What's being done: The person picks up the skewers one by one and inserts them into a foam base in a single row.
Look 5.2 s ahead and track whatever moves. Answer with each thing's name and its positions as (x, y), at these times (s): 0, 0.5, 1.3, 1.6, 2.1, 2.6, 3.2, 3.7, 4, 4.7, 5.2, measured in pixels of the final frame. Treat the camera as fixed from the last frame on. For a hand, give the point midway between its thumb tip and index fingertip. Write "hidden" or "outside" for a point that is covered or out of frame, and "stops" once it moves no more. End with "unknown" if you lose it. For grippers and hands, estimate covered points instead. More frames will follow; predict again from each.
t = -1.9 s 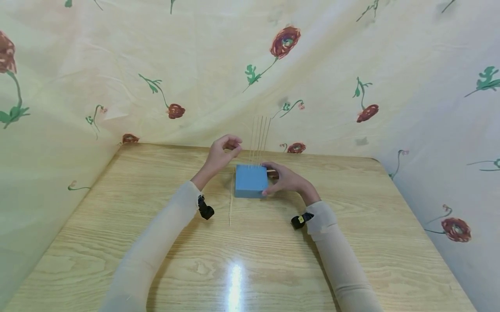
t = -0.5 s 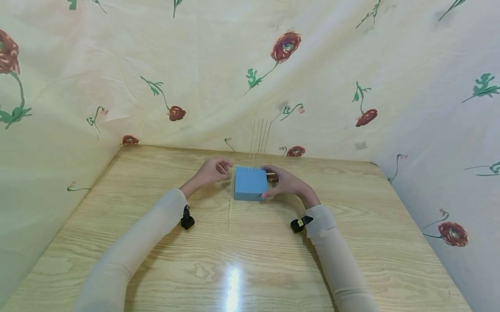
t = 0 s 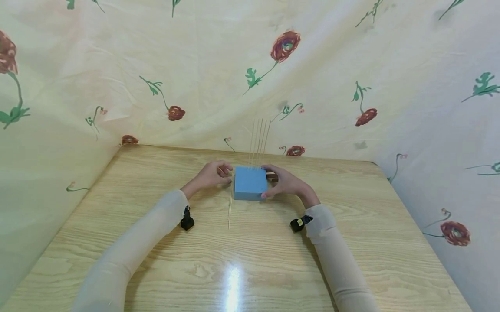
thin wooden skewer: (232, 191) (232, 190) (229, 190) (220, 192) (215, 189) (207, 189) (201, 190) stops
left hand: (239, 176) (240, 178) (238, 179) (234, 179) (230, 179) (223, 182) (215, 187) stops

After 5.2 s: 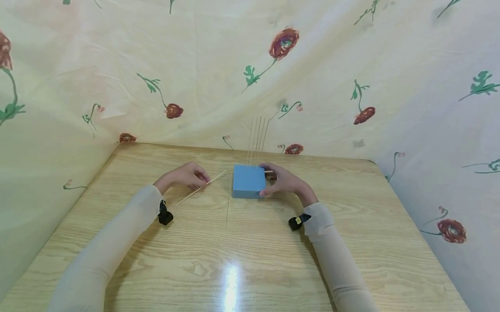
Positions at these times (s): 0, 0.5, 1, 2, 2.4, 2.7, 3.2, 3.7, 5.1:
thin wooden skewer: (201, 187) (206, 184) (211, 174) (222, 157) (230, 148) (234, 145) (239, 141) (242, 137) (245, 139)
left hand: (215, 184) (219, 179) (222, 168) (234, 149) (241, 139) (245, 136) (249, 136) (252, 135) (254, 138)

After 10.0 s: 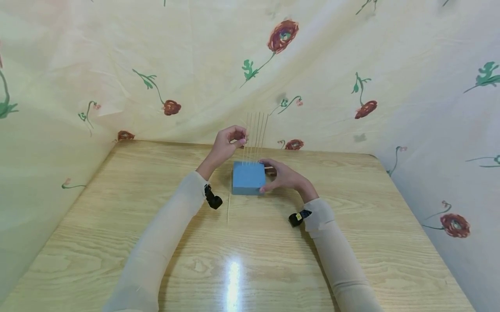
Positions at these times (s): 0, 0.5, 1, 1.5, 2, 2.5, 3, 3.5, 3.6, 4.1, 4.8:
left hand: (255, 138) (254, 138) (254, 138) (254, 137) (253, 136) (251, 139) (245, 148) (237, 159) (237, 161) (237, 175) (239, 183)

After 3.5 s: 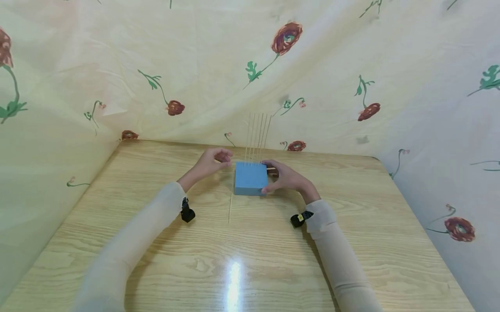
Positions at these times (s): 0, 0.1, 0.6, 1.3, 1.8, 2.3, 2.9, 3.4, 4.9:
thin wooden skewer: (231, 198) (231, 198) (231, 198) (231, 198) (227, 197) (214, 192) (208, 186) (207, 184) (203, 184)
left hand: (240, 160) (239, 162) (239, 176) (241, 183) (241, 186) (230, 184) (225, 181) (221, 181) (219, 181)

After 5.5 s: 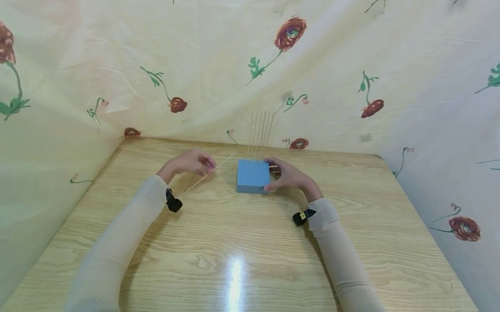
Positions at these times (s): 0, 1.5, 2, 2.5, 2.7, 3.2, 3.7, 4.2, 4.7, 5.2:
thin wooden skewer: (211, 172) (231, 141) (240, 134) (243, 133) (244, 133) stops
left hand: (221, 170) (240, 140) (248, 134) (252, 132) (253, 133) (255, 134) stops

